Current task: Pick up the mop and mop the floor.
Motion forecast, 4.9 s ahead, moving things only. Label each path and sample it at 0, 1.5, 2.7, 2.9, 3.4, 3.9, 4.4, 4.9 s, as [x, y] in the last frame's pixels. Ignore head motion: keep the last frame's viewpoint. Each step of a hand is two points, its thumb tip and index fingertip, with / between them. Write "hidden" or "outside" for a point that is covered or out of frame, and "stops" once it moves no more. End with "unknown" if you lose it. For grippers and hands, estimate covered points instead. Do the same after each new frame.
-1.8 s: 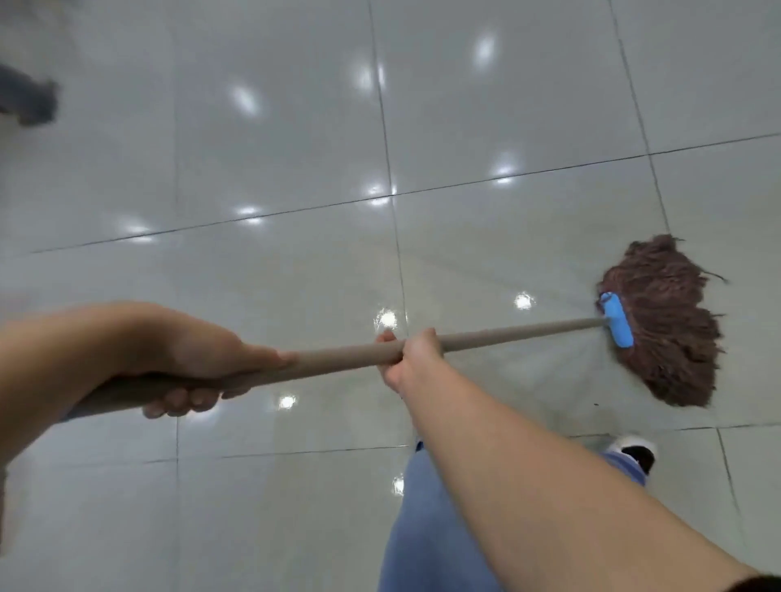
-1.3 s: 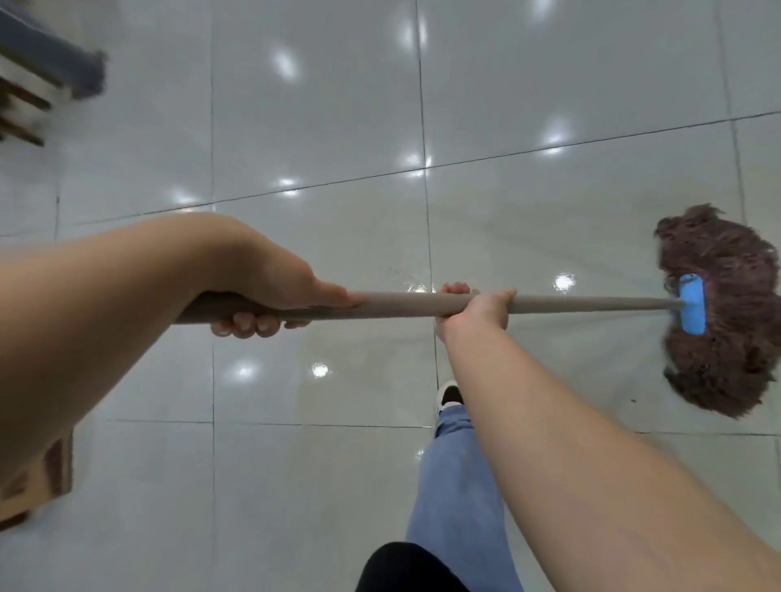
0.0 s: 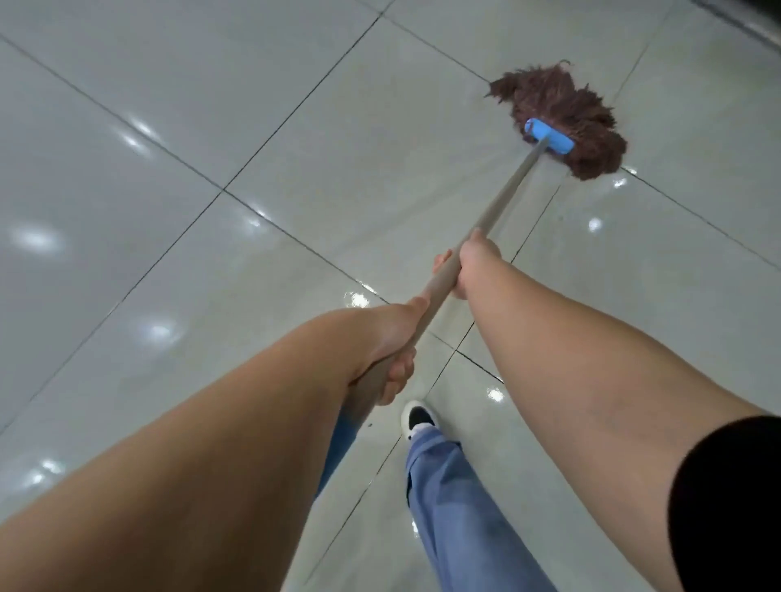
brown string mop with blue grip: [486, 223] outside outside outside outside [461, 430] [629, 286] outside
left hand: [432, 290]/[409, 349] outside outside unknown
right hand: [463, 228]/[449, 243] [219, 589]/outside outside outside outside [424, 386]/[418, 423] [586, 278]/[588, 293] outside

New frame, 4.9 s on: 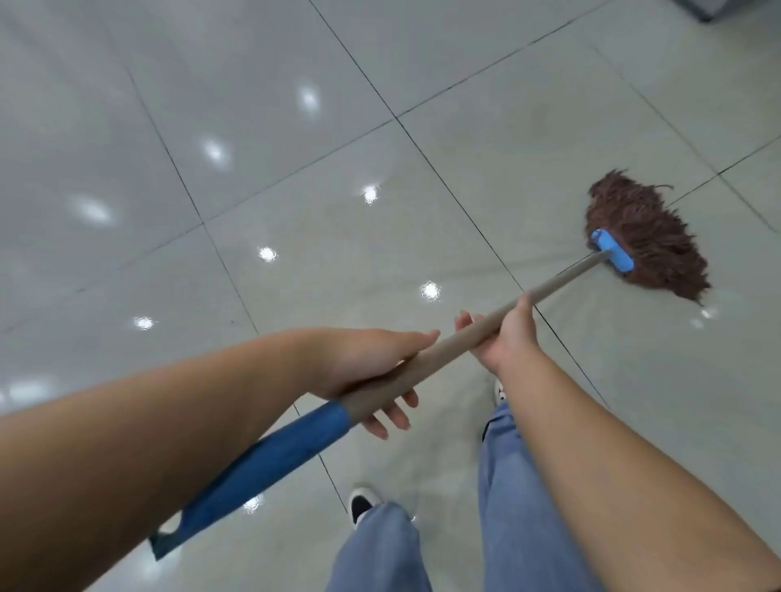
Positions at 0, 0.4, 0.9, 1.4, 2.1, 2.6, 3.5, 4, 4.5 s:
brown string mop with blue grip: [512, 310] [570, 315] outside outside outside outside outside outside outside
left hand: [442, 335]/[432, 376] [518, 367]/[506, 386] [776, 119]/[719, 164] outside outside outside outside outside outside
right hand: [517, 284]/[487, 303] [549, 312]/[519, 320] [718, 152]/[699, 154] outside outside outside outside outside outside

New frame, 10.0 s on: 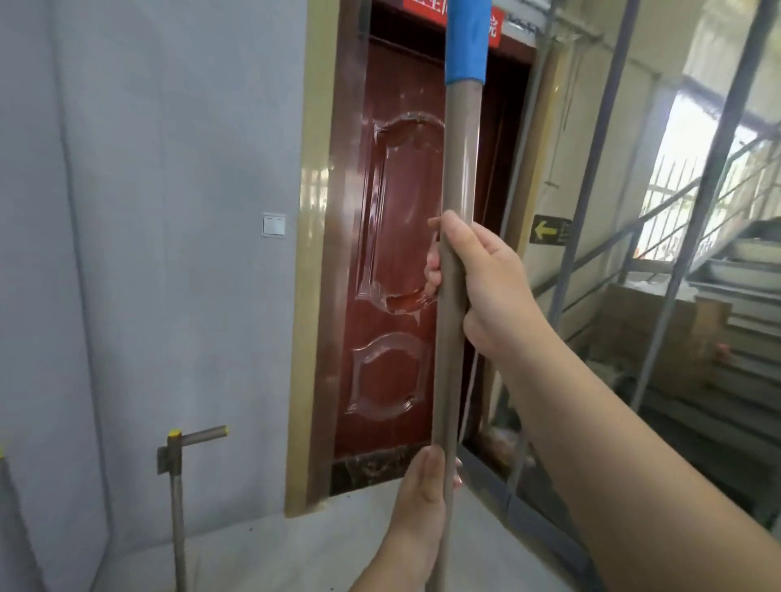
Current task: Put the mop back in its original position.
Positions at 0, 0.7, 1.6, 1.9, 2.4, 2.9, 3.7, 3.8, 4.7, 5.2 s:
brown string mop with blue grip: [445, 409] [377, 284] [238, 259] [214, 253] [168, 306] [166, 332] [173, 344] stops
gray broom with yellow loop: [15, 537] [15, 537] [15, 537] [15, 537] [15, 537] [15, 537] [15, 537] [15, 537] [15, 537] [20, 578]
left hand: [439, 441]/[458, 471] [372, 299]/[381, 313] [233, 268]/[246, 275] [215, 257]/[219, 267] [171, 317]/[184, 318] [168, 326]/[167, 333] [168, 331]/[175, 333] [170, 337]/[179, 339] [170, 427]/[181, 426] [42, 463]/[47, 471]
right hand: [439, 213]/[426, 232] [398, 175]/[395, 186] [243, 170]/[244, 180] [222, 169]/[222, 178] [165, 238]/[170, 241] [161, 291]/[161, 296] [188, 311]/[187, 321] [189, 322]/[190, 331] [177, 404]/[195, 413] [143, 447]/[156, 455]

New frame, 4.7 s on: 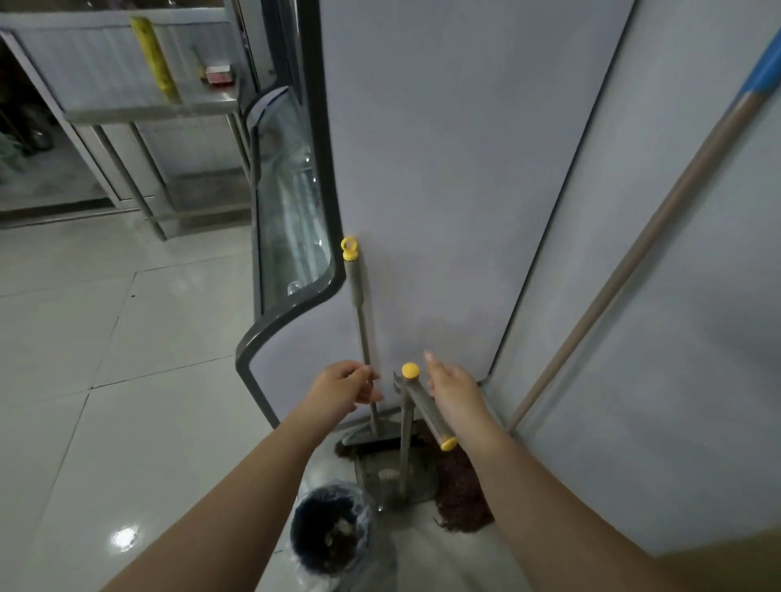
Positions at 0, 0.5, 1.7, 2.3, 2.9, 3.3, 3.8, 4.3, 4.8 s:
gray broom with yellow loop: [364, 342] [342, 317] [345, 309] [382, 309] [372, 321] [332, 303] [342, 326] [374, 334] [403, 325]
gray long-handled dustpan: [405, 446] [401, 435] [430, 385] [436, 357] [420, 362] [394, 352] [418, 360] [423, 369] [436, 369]
left hand: [365, 364]/[378, 376] [348, 287]/[351, 296] [367, 262]/[354, 257] [386, 269]/[367, 269] [367, 274]/[345, 281] [333, 260]/[309, 265] [353, 286]/[334, 289] [395, 307]/[380, 296] [424, 303]/[412, 292]
right hand: [428, 348]/[424, 381] [400, 351]/[413, 370] [428, 293]/[441, 308] [426, 287]/[439, 294] [400, 282]/[419, 296] [378, 282]/[390, 286] [417, 296]/[423, 302] [414, 293]/[434, 308] [477, 277]/[469, 294]

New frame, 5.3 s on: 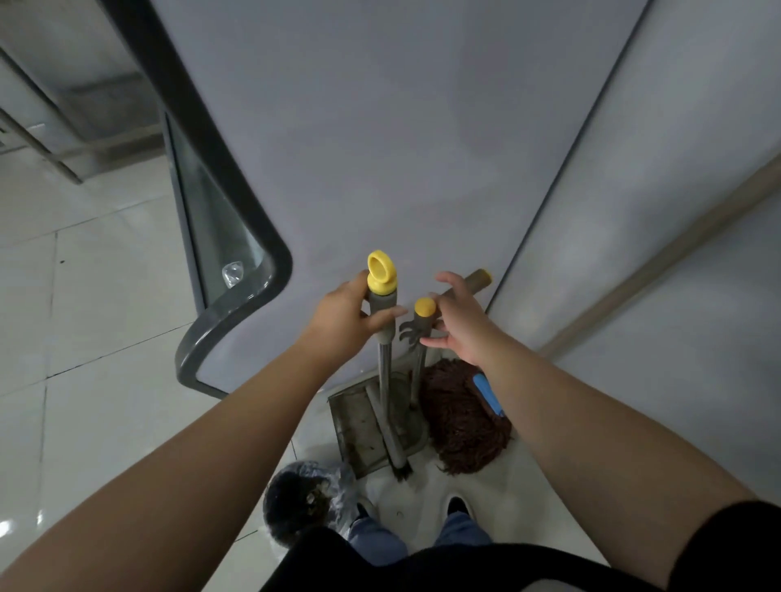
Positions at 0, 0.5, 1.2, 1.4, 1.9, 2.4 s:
gray broom with yellow loop: [384, 354] [386, 338] [395, 331] [392, 330] [393, 328] [391, 335]
gray long-handled dustpan: [417, 366] [414, 356] [407, 373] [404, 377] stops
left hand: [405, 305]/[380, 288] [408, 278]/[381, 261] [425, 269]/[403, 246] [426, 271]/[408, 245] [432, 269]/[413, 249] [429, 275]/[407, 249]
right hand: [430, 296]/[428, 275] [421, 291]/[417, 279] [380, 325]/[410, 295] [382, 322]/[411, 294] [387, 323]/[416, 294] [390, 324]/[421, 293]

